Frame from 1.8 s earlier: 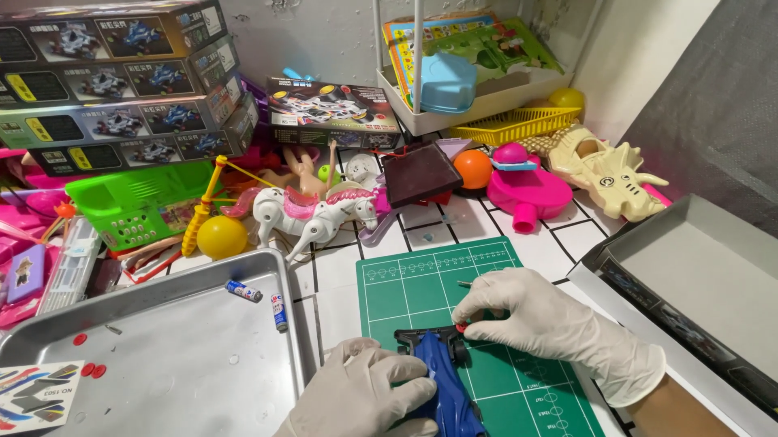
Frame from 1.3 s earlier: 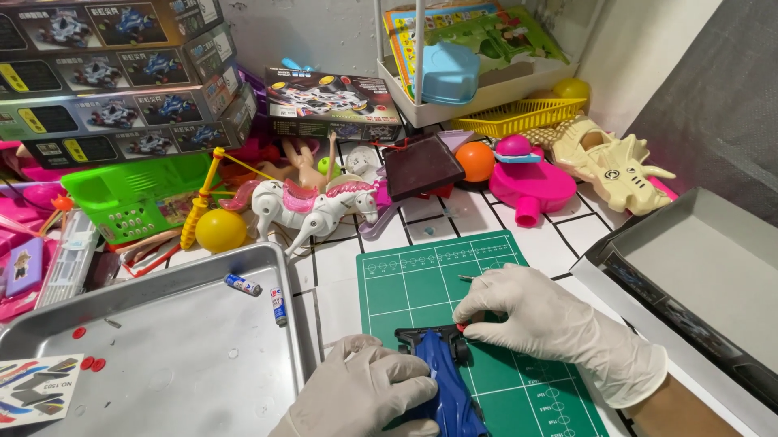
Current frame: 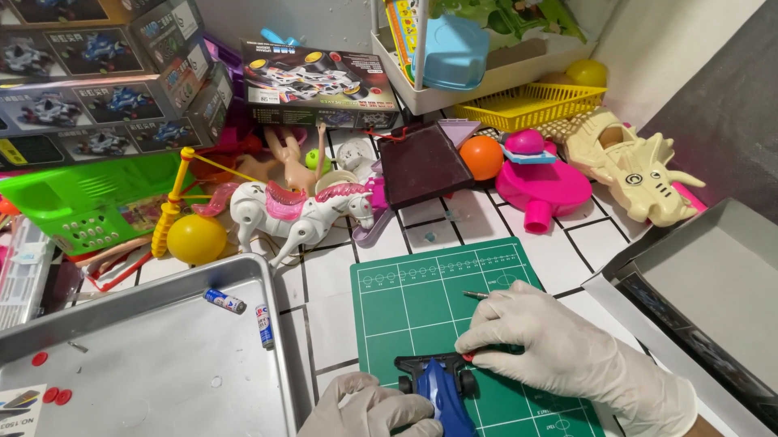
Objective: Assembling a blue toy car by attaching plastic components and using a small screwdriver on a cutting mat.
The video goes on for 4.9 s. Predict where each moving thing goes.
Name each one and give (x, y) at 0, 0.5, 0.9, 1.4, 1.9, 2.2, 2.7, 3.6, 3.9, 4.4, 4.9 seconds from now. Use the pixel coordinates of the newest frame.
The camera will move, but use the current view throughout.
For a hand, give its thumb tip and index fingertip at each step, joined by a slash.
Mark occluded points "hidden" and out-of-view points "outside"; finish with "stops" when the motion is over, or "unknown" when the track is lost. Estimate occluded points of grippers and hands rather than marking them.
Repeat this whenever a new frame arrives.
blue toy car: (442, 401) (443, 399) (445, 401) (448, 404) (448, 423) (448, 423) (448, 423) (444, 422) (446, 435) (447, 436) (447, 428)
red plastic roller: (63, 397) (63, 397) (63, 397) (63, 397) (63, 397) (63, 397) (182, 384) (397, 361) stops
left hand: (437, 420)/(436, 422) (429, 424)/(436, 416) (435, 427)/(438, 420) outside/(453, 429) (342, 406)/(333, 374) (37, 394)/(68, 362) (76, 403)/(76, 393) (407, 370)/(387, 354) (409, 373)/(403, 361) (412, 368)/(417, 350) (393, 366)/(396, 349)
right hand: (470, 362)/(461, 356) (468, 367)/(468, 355) (471, 373)/(469, 352) (474, 369)/(467, 352) (497, 346)/(474, 314) (495, 319)/(478, 291) (488, 328)/(472, 303) (424, 370)/(411, 352) (417, 375)/(410, 371) (420, 365)/(416, 373) (428, 347)/(425, 348)

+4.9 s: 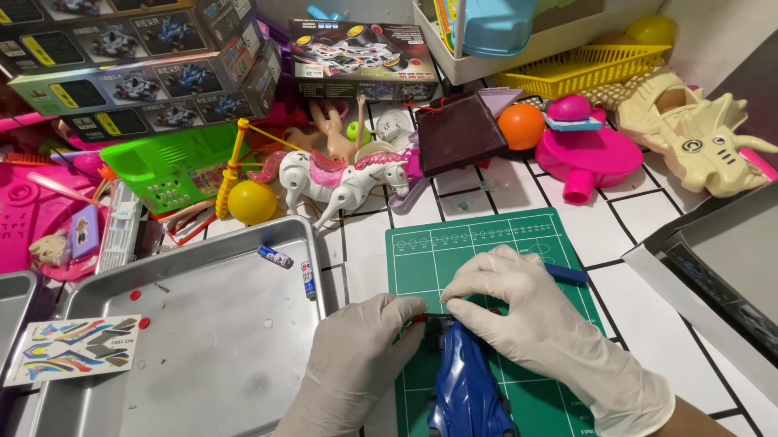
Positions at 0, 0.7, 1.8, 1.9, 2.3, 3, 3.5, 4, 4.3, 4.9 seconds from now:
blue toy car: (466, 385) (466, 386) (468, 385) (468, 386) (468, 387) (470, 391) (469, 389) (465, 367) (458, 337) (464, 327)
red plastic roller: (418, 318) (422, 321) (424, 320) (426, 321) (425, 323) (426, 324) (428, 322) (426, 296) (422, 270) (424, 261)
left hand: (416, 323)/(419, 308) (418, 331)/(422, 311) (420, 328)/(431, 313) (422, 329)/(432, 313) (422, 331)/(430, 316) (422, 333)/(432, 314) (352, 291)/(355, 265) (142, 326)/(149, 313) (143, 329)/(150, 319) (154, 330)/(154, 320)
right hand: (448, 306)/(446, 307) (453, 305)/(452, 306) (456, 317)/(450, 312) (458, 318)/(451, 312) (455, 324)/(449, 313) (457, 322)/(448, 314) (464, 327)/(458, 306) (470, 337)/(454, 292) (460, 309)/(453, 270) (459, 298)/(455, 266)

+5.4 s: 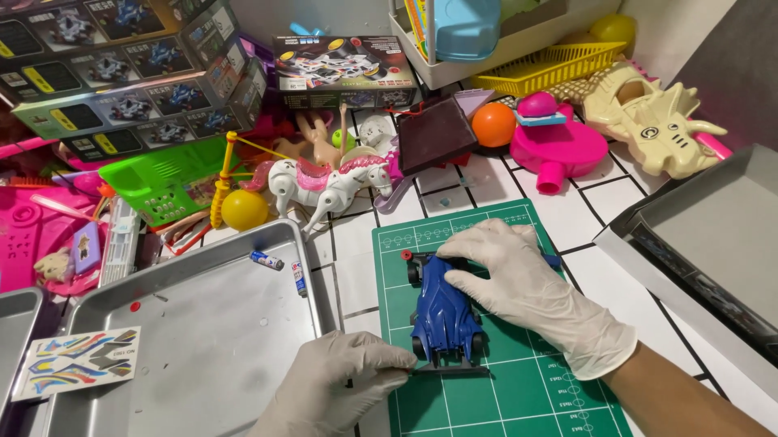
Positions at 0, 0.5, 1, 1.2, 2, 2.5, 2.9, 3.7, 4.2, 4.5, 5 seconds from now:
small blue screwdriver: (551, 260) (551, 260) (551, 260) (551, 260) (551, 260) (509, 255) (523, 257) (492, 328) (494, 330) stops
red plastic roller: hidden (405, 375) (414, 387) (414, 385) (414, 379) (396, 365) (437, 343) (425, 349) (418, 352) (420, 354) hidden
left hand: (404, 377)/(410, 365) (404, 384)/(412, 361) (416, 393)/(411, 376) (420, 389)/(418, 372) (416, 381)/(415, 366) (399, 368)/(401, 352) (443, 342)/(439, 323) (429, 344)/(416, 329) (431, 353)/(419, 334) stops
right hand: (446, 279)/(438, 257) (450, 271)/(436, 261) (445, 279)/(435, 263) (443, 282)/(435, 265) (443, 284)/(434, 266) (504, 265)/(506, 233) (513, 270)/(497, 255) (474, 343)/(429, 325) (480, 345)/(432, 328) stops

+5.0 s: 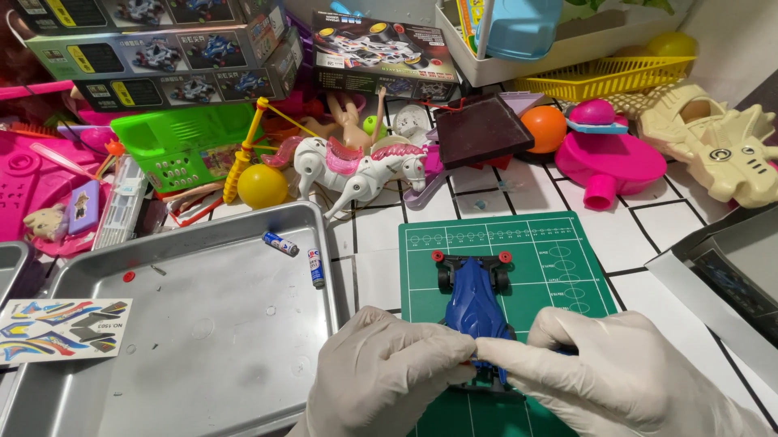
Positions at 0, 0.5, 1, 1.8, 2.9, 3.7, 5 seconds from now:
small blue screwdriver: (557, 350) (556, 351) (545, 349) (530, 352) hidden (557, 256) (556, 261)
red plastic roller: hidden hidden hidden hidden hidden (429, 315) (436, 382)
left hand: (470, 361)/(466, 337) (460, 362)/(468, 338) (454, 365)/(464, 332) (460, 357)/(464, 327) (452, 360)/(462, 343) (414, 322)/(437, 295) (428, 374)/(439, 378)
right hand: (525, 366)/(479, 338) (530, 367)/(481, 337) (509, 368)/(471, 336) (493, 355)/(464, 340) (498, 368)/(473, 339) (538, 257)/(528, 242) (536, 268)/(543, 248)

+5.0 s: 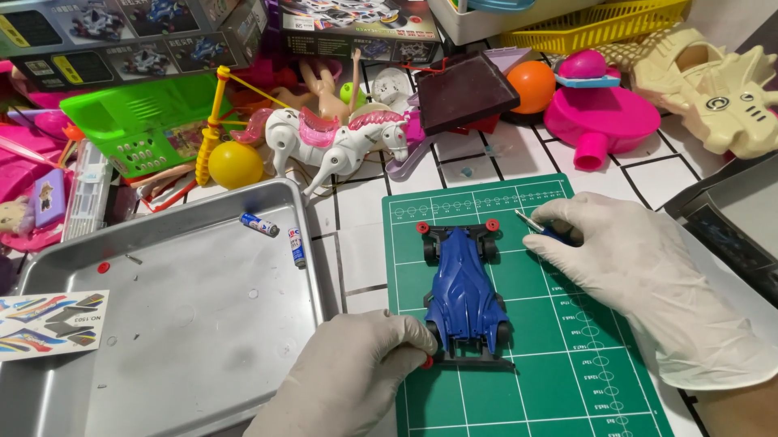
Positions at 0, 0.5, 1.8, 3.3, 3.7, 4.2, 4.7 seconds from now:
small blue screwdriver: (548, 231) (548, 232) (563, 250) stops
left hand: (419, 354)/(430, 357) (417, 354)/(427, 357) (433, 375)/(436, 369) (421, 388)/(425, 374) (418, 386)/(431, 379) (416, 389)/(432, 364) (411, 383)/(425, 360)
right hand: (528, 239)/(535, 217) (528, 241)/(534, 218) (509, 260)/(508, 219) (516, 371)/(546, 362) (515, 368)/(546, 359) stops

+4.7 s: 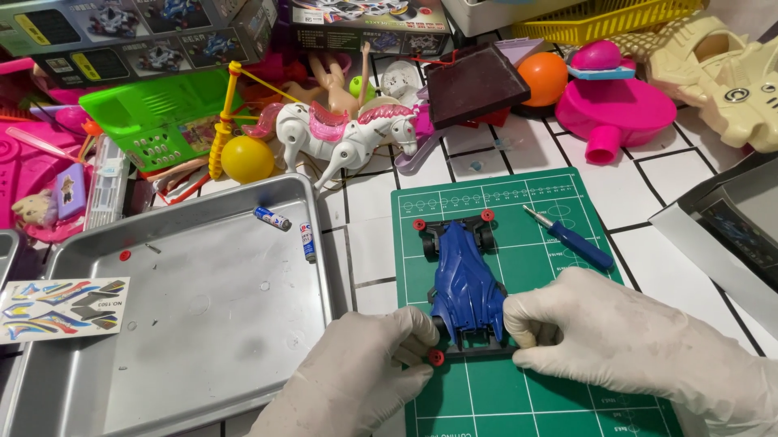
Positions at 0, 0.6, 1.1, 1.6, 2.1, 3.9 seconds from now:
small blue screwdriver: (571, 238) (571, 238) (571, 238) (600, 261) (555, 238) hidden
left hand: (417, 373)/(431, 350) (155, 232)/(158, 228) (113, 260)/(133, 254) (115, 272)/(133, 260) (458, 258)/(469, 235) unknown
right hand: (522, 360)/(554, 347) (524, 280)/(529, 273) (588, 183)/(585, 183) (551, 224)/(553, 199) (540, 227)/(544, 235) unknown

